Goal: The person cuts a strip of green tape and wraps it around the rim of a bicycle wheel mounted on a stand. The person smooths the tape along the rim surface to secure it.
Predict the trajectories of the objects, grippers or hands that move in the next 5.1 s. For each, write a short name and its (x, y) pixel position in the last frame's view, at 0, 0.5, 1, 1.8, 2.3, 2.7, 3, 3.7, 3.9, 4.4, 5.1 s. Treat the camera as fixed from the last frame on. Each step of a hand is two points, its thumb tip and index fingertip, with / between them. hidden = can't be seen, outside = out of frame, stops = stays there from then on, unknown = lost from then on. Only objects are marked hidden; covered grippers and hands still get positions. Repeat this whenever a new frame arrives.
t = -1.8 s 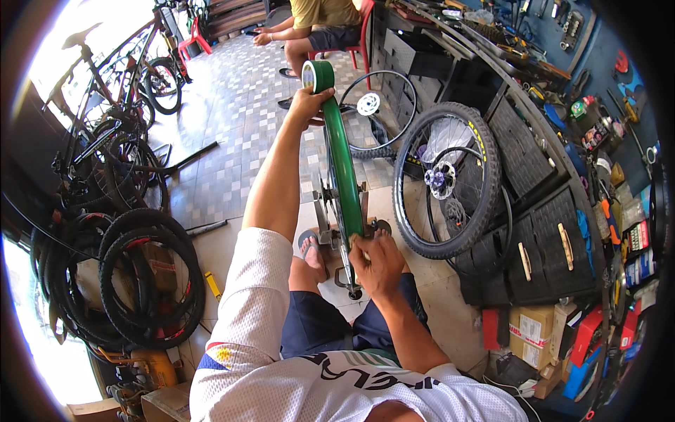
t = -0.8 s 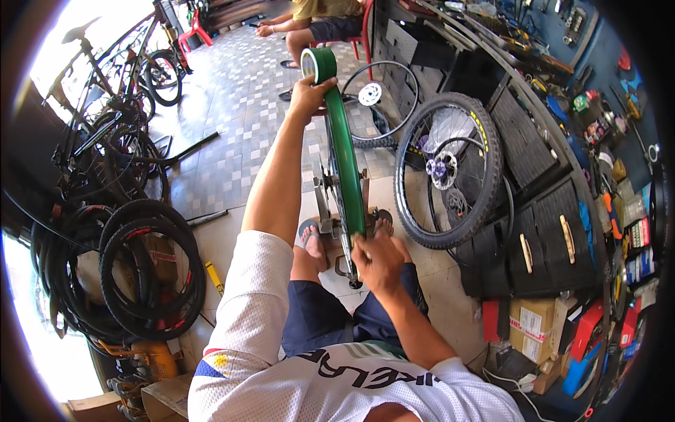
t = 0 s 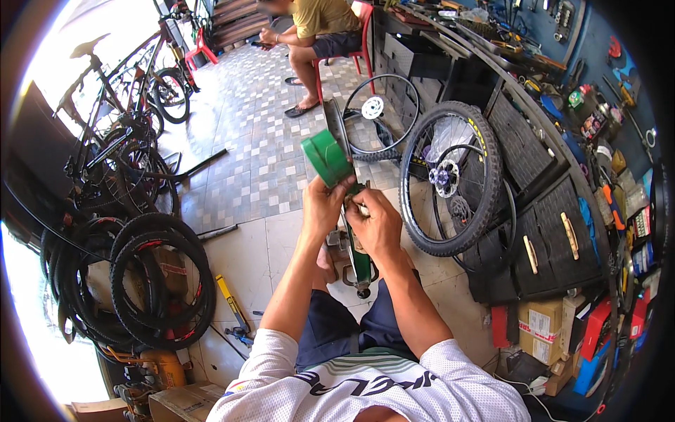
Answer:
green tape roll: (326, 158) (334, 174) (334, 89) (314, 28) (315, 50) (315, 57) (316, 64) (319, 78) stops
small beige rag: (359, 237) (357, 256) (356, 256) (358, 261) stops
left hand: (349, 178)/(348, 166) (356, 187)/(357, 170) (341, 70)/(349, 79) (328, 40)/(322, 35) (328, 58)/(322, 52) (329, 66)/(321, 60) unknown
right hand: (351, 204)/(356, 200) (352, 229)/(359, 224) (351, 233)/(359, 229) (353, 247)/(361, 244) (353, 253)/(361, 248) stops

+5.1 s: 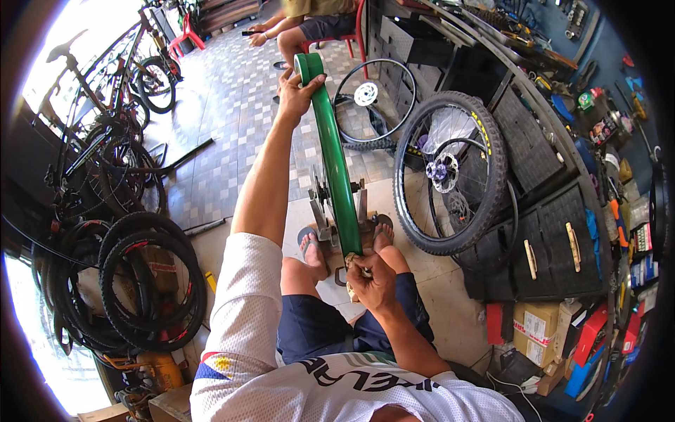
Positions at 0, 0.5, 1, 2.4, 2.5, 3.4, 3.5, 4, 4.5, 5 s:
green tape roll: (309, 69) (308, 68) (307, 72) (322, 131) (330, 140) (311, 54) (301, 41) (306, 17) (302, 32) (303, 45)
small beige rag: (352, 277) (352, 275) (339, 169) (352, 245) (355, 251) (349, 272) stops
left hand: (323, 78)/(314, 77) (323, 77)/(317, 87) (321, 84)/(315, 93) (344, 162)/(334, 144) (352, 171)/(343, 152) (322, 41)/(323, 37) (306, 19)/(314, 19) (320, 23)/(318, 18) (323, 40)/(318, 33) (322, 53)/(314, 47)
right hand: (347, 266)/(355, 259) (348, 260)/(355, 255) (321, 134)/(329, 131) (339, 210)/(348, 203) (341, 216)/(350, 208) (345, 241)/(354, 239) (346, 247)/(355, 245) (346, 255)/(356, 252) (346, 258)/(356, 255) (345, 260)/(355, 255)

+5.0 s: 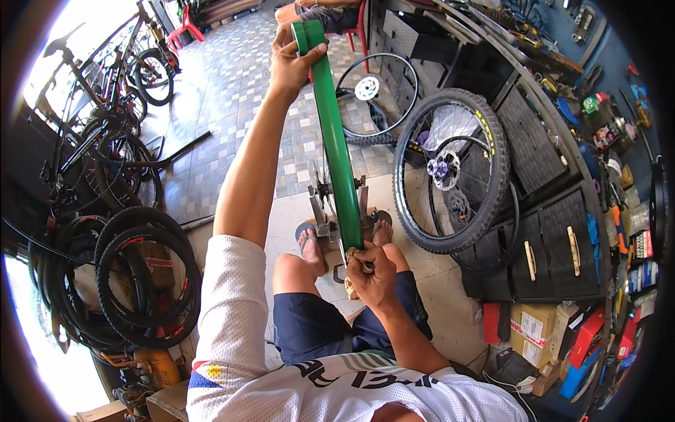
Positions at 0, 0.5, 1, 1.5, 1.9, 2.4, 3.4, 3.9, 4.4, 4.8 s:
green tape roll: (308, 37) (309, 52) (311, 60) (314, 62) (311, 62) (308, 65) (315, 81) (322, 133) (332, 142) (331, 144)
bicycle wheel with green-taped rim: (340, 188) (340, 187) (340, 186) (341, 188) (342, 190) (340, 194) (341, 201) (341, 213) (341, 208) (340, 207)
small beige rag: (351, 276) (352, 278) (352, 276) (353, 276) (354, 278) (352, 227) (353, 241) stops
left hand: (327, 46)/(320, 40) (326, 62)/(317, 57) (327, 70)/(317, 65) (332, 74)/(320, 69) (330, 74)/(322, 82) (327, 76)/(322, 84) (336, 100)/(330, 102) (345, 163)/(339, 151) (351, 141)/(356, 136) (346, 138)/(354, 136)
right hand: (347, 260)/(357, 255) (347, 262)/(358, 257) (347, 260)/(359, 258) (348, 258)/(360, 257) (347, 256)/(356, 252) (341, 184)/(347, 181) (344, 200)/(353, 200) (343, 198)/(351, 192) (344, 205)/(353, 198) (346, 205)/(355, 201)

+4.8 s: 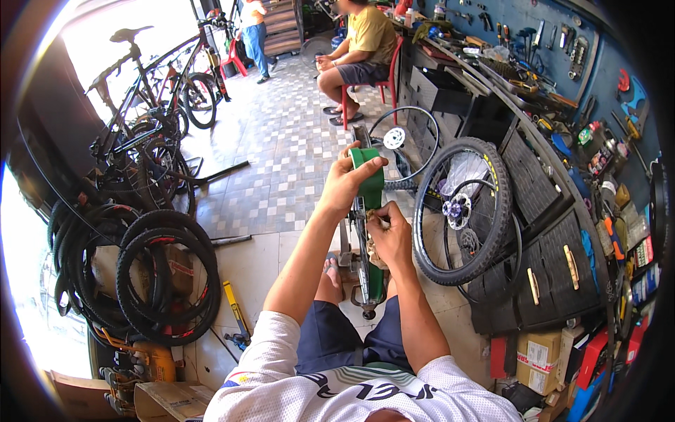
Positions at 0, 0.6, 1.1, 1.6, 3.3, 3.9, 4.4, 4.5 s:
green tape roll: (365, 167) (363, 166) (363, 124) (356, 83) (351, 102) (351, 108) stops
bicycle wheel with green-taped rim: (367, 219) (367, 217) (369, 212) (368, 212) (368, 208) (368, 204) (366, 209) (367, 210)
small beige rag: (376, 252) (375, 253) (373, 252) (371, 263) stops
left hand: (376, 162)/(381, 163) (372, 154)/(381, 166) (373, 112)/(377, 114) (362, 68)/(365, 65) (363, 115)/(356, 108) (364, 120)/(356, 113) (362, 122)/(354, 121) (362, 120)/(356, 123)
right hand: (372, 218)/(378, 215) (371, 221)/(378, 218) (371, 223)/(378, 220) (370, 234)/(377, 232) (370, 255)/(378, 252) (370, 251)/(378, 248) stops

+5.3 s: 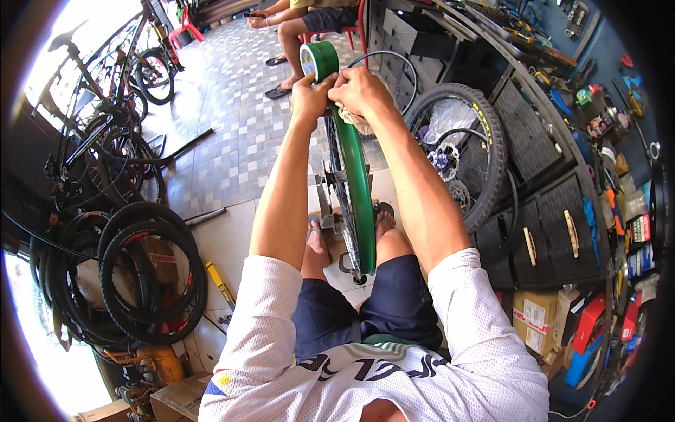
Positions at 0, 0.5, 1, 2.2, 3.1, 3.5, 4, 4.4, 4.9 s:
green tape roll: (320, 61) (309, 59) (323, 105) (304, 8) (308, 24) (310, 33) (312, 45) (312, 51) (312, 58)
bicycle wheel with green-taped rim: (352, 181) (344, 179) (350, 199) (345, 178) (343, 173) stops
small beige rag: (355, 120) (362, 236) (359, 199) (359, 251) stops
left hand: (337, 76)/(332, 80) (330, 72)/(325, 77) (344, 131)/(341, 123) outside (322, 33)/(312, 28) (325, 44)/(316, 37) (328, 54)/(318, 52) (326, 60)/(316, 58) (326, 65)/(318, 63)
right hand: (332, 95)/(340, 91) (362, 235)/(368, 236) (346, 158)/(354, 155) (355, 229)/(365, 226) (352, 240)/(362, 235) stops

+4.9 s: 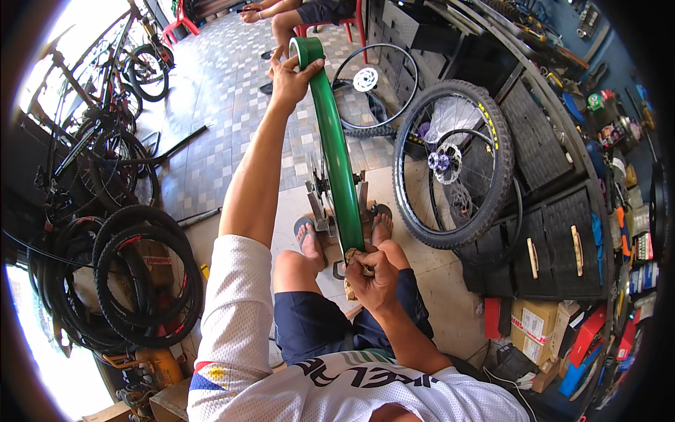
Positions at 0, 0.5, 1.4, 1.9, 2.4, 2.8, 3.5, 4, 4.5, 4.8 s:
green tape roll: (307, 54) (309, 55) (305, 67) (313, 85) (316, 168) (309, 133) (295, 6) outside (304, 20) (304, 29)
bicycle wheel with green-taped rim: (339, 183) (341, 186) (341, 203) (346, 202) (344, 202) (342, 202) (338, 192) (339, 188) stops
small beige rag: (351, 274) (354, 274) (349, 204) (357, 250) (359, 259) (353, 273) (351, 283) stops
left hand: (322, 62)/(314, 59) (328, 63)/(323, 74) (328, 86)/(324, 87) (339, 109)/(333, 107) (348, 199)/(344, 177) (328, 134)/(338, 110) (312, 10)/(312, 6) (326, 14)/(330, 5) (324, 32)/(320, 23) (324, 42)/(316, 33)
right hand: (347, 260)/(359, 258) (349, 259)/(359, 254) (331, 158)/(339, 155) (347, 211)/(355, 211) (347, 218)/(356, 211) (347, 238)/(356, 233) (348, 265)/(358, 262) stops

